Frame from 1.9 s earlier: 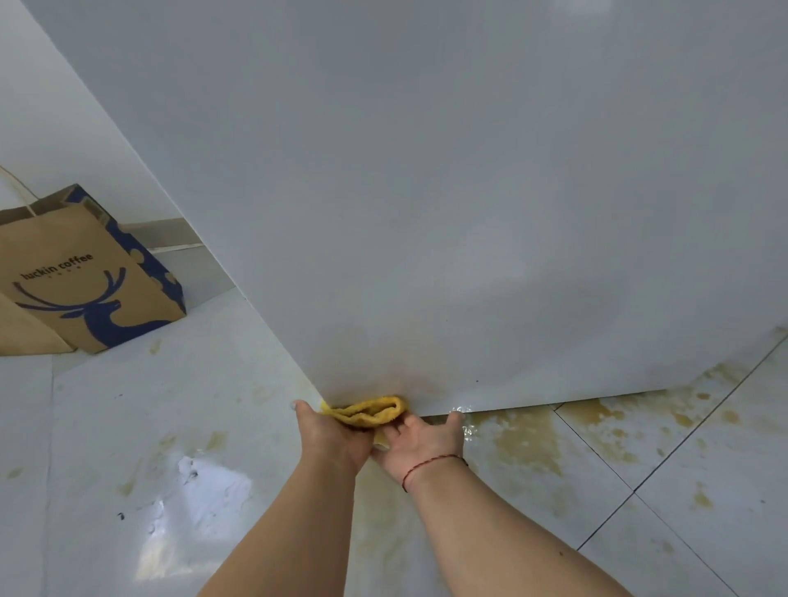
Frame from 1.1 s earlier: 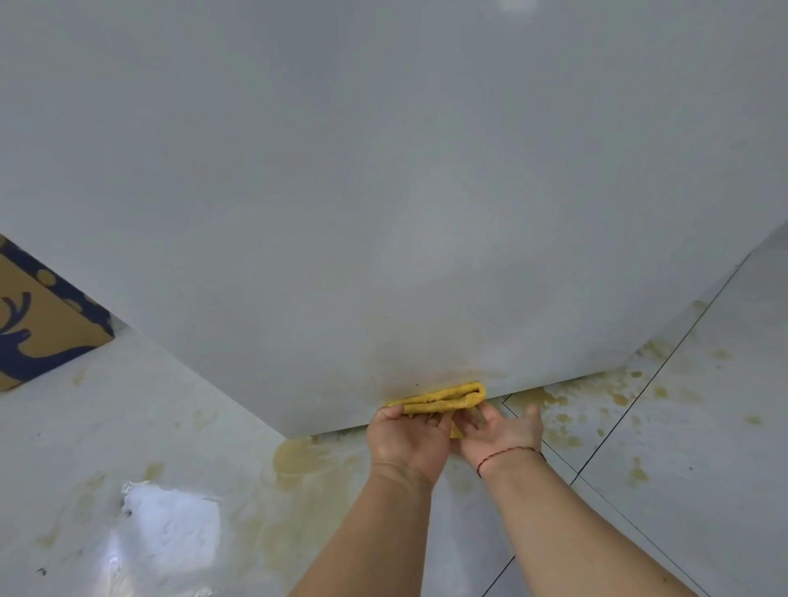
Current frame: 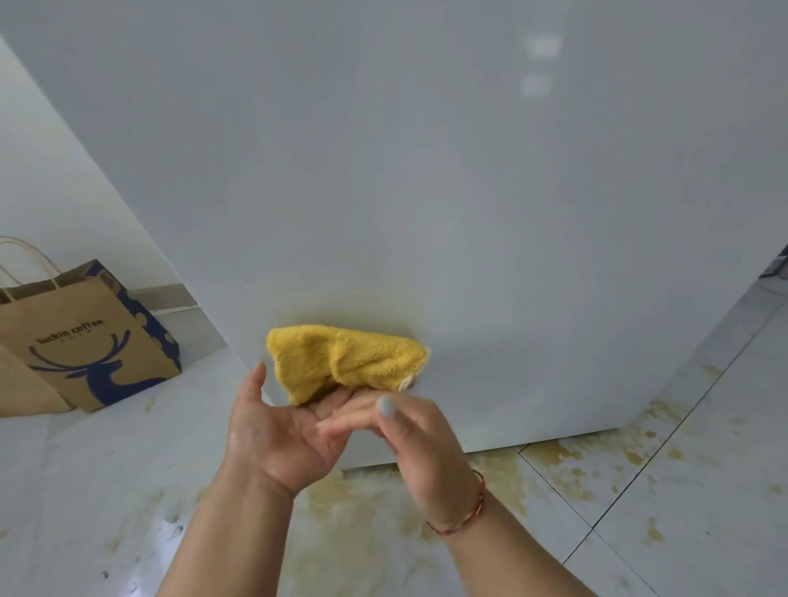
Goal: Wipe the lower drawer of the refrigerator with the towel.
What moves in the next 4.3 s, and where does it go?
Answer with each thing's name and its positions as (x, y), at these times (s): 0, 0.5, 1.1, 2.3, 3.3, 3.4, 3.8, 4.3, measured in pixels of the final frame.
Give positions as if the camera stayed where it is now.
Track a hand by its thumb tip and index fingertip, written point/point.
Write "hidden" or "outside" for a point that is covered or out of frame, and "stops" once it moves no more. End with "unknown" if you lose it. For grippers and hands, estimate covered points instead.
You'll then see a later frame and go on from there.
yellow towel with white trim: (345, 358) (410, 460) (490, 480) (404, 330) (493, 386) (516, 386) (595, 394) (606, 416)
left hand: (274, 354)/(350, 373) (370, 425)/(407, 422) (496, 406)/(523, 434) (274, 376)/(319, 386) (342, 404)/(392, 423) (361, 405)/(409, 427) (431, 388)/(475, 420) (472, 396)/(479, 388)
right hand: (381, 387)/(331, 424) (483, 401)/(425, 419) (516, 417)/(470, 420) (387, 355)/(424, 306) (462, 416)/(470, 375) (490, 410)/(502, 372) (605, 392)/(619, 380) (645, 401)/(603, 397)

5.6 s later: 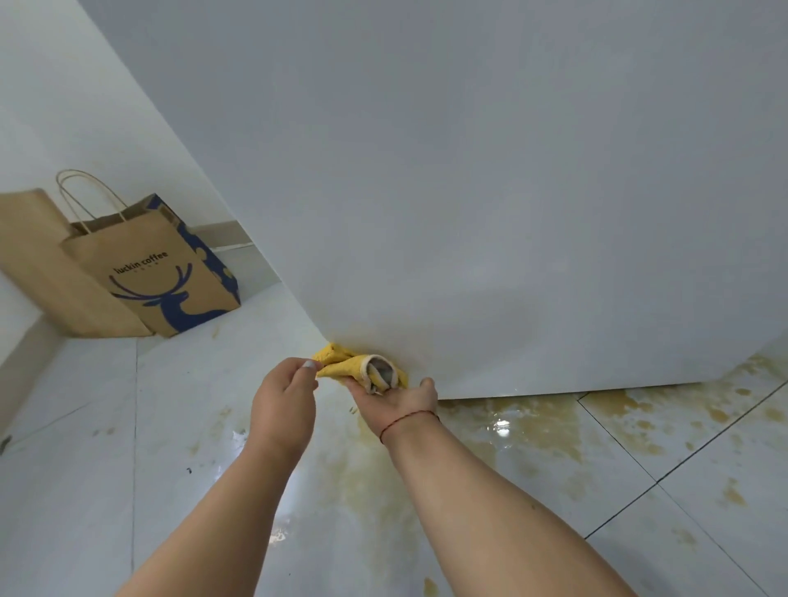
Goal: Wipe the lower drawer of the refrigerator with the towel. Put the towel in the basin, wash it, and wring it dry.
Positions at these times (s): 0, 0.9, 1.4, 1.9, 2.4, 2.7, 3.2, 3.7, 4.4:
yellow towel with white trim: (358, 368) (467, 319) (482, 276) outside hidden hidden hidden hidden hidden
left hand: (309, 360)/(329, 366) (492, 324)/(436, 265) (421, 208)/(443, 216) outside unknown
right hand: (422, 367)/(361, 363) (570, 234)/(445, 258) (561, 162)/(473, 214) outside unknown

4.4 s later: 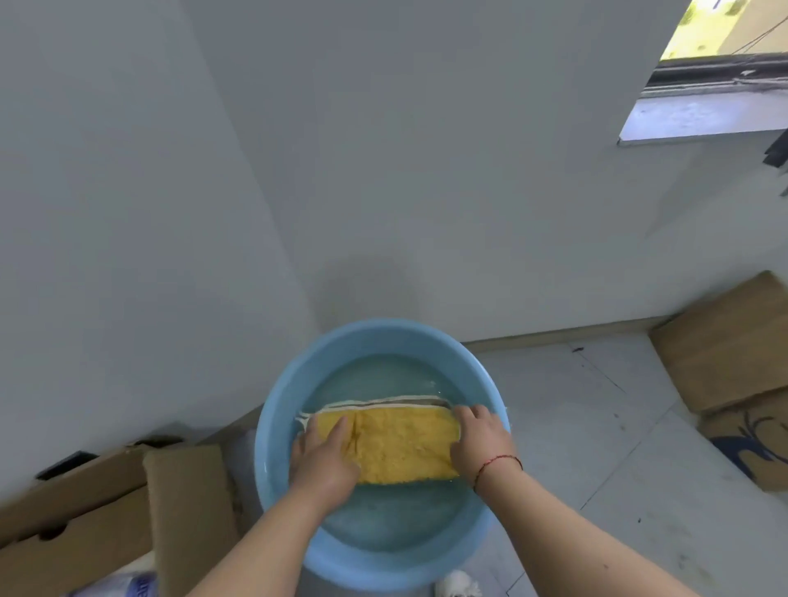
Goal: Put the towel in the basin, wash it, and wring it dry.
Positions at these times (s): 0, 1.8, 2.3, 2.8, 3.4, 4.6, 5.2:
yellow towel with white trim: (394, 441) (375, 436) (345, 433) (384, 431) (379, 393) (387, 403) (391, 425)
left hand: (356, 459)/(343, 409) (340, 416)/(327, 418) unknown
right hand: (465, 439)/(454, 407) (408, 436)/(406, 415) (330, 435)/(336, 440) (405, 401)/(420, 419) (392, 388)/(378, 382) (388, 417)/(373, 435) (396, 438)/(395, 412)

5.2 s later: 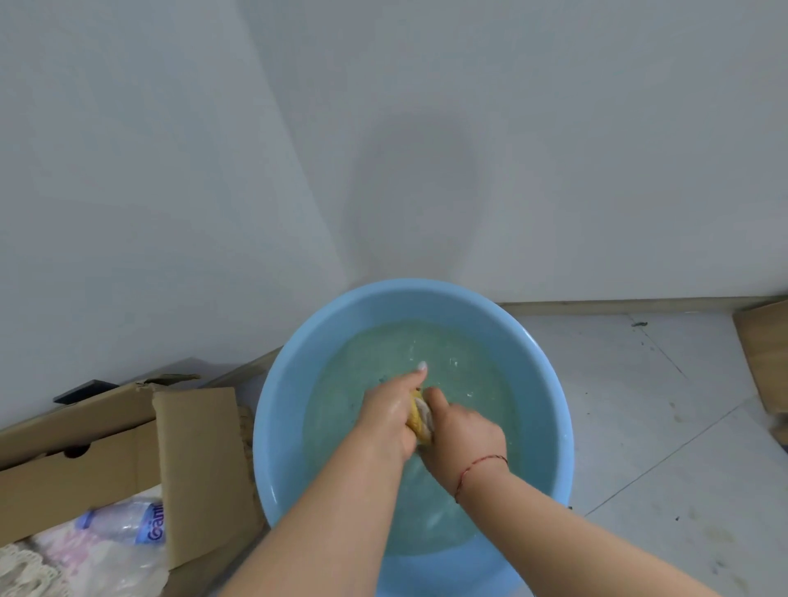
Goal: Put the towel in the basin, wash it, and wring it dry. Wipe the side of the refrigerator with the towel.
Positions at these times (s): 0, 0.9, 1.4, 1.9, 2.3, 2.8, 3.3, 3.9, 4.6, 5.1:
yellow towel with white trim: (420, 416) (431, 383) (425, 403) (428, 395) (433, 367) (484, 401) (468, 355) hidden hidden hidden
left hand: (430, 367)/(419, 383) (459, 313)/(421, 335) (411, 376)/(398, 376) (432, 341)/(415, 359) (403, 346)/(401, 329) (562, 371)/(504, 317) (369, 22)/(437, 164) unknown
right hand: (424, 433)/(427, 400) (397, 420)/(419, 412) (416, 413)/(425, 395) (431, 432)/(446, 385) (476, 338)/(460, 357) (503, 205)/(461, 328) (609, 342)/(633, 227) unknown

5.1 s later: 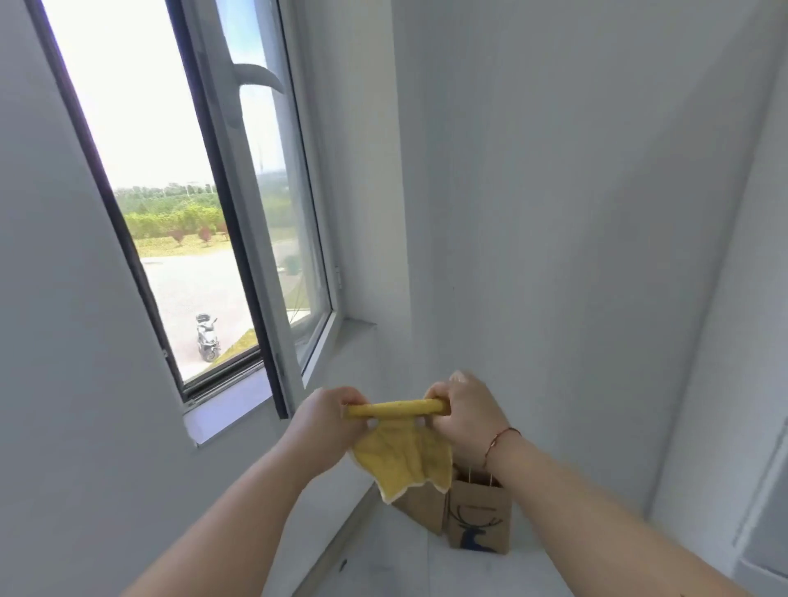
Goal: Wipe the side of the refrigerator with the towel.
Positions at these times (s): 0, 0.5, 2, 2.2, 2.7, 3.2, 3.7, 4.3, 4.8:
yellow towel with white trim: (401, 443) (533, 353) (705, 175) outside outside outside outside outside outside
left hand: (372, 423)/(372, 418) (518, 292)/(512, 294) (783, 208)/(780, 209) outside outside outside outside outside outside
right hand: (420, 417)/(417, 407) (552, 316)/(505, 326) (680, 186)/(752, 141) outside outside outside outside outside outside

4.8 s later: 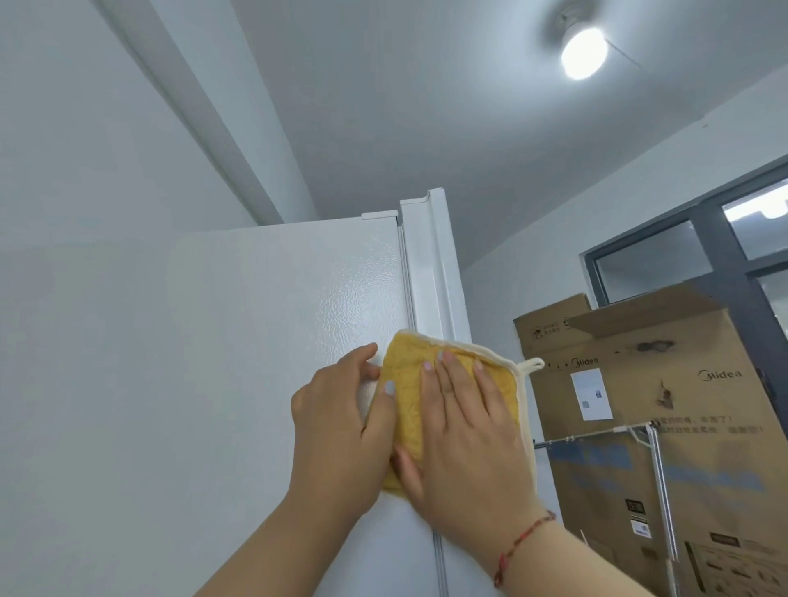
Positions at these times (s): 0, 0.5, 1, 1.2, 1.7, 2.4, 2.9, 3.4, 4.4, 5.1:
yellow towel with white trim: (449, 406) outside outside outside outside outside outside outside outside outside
left hand: (390, 379)/(382, 343) (412, 503)/(419, 504) (407, 596)/outside outside outside outside outside outside outside outside
right hand: (396, 439)/(437, 370) outside/(463, 546) unknown

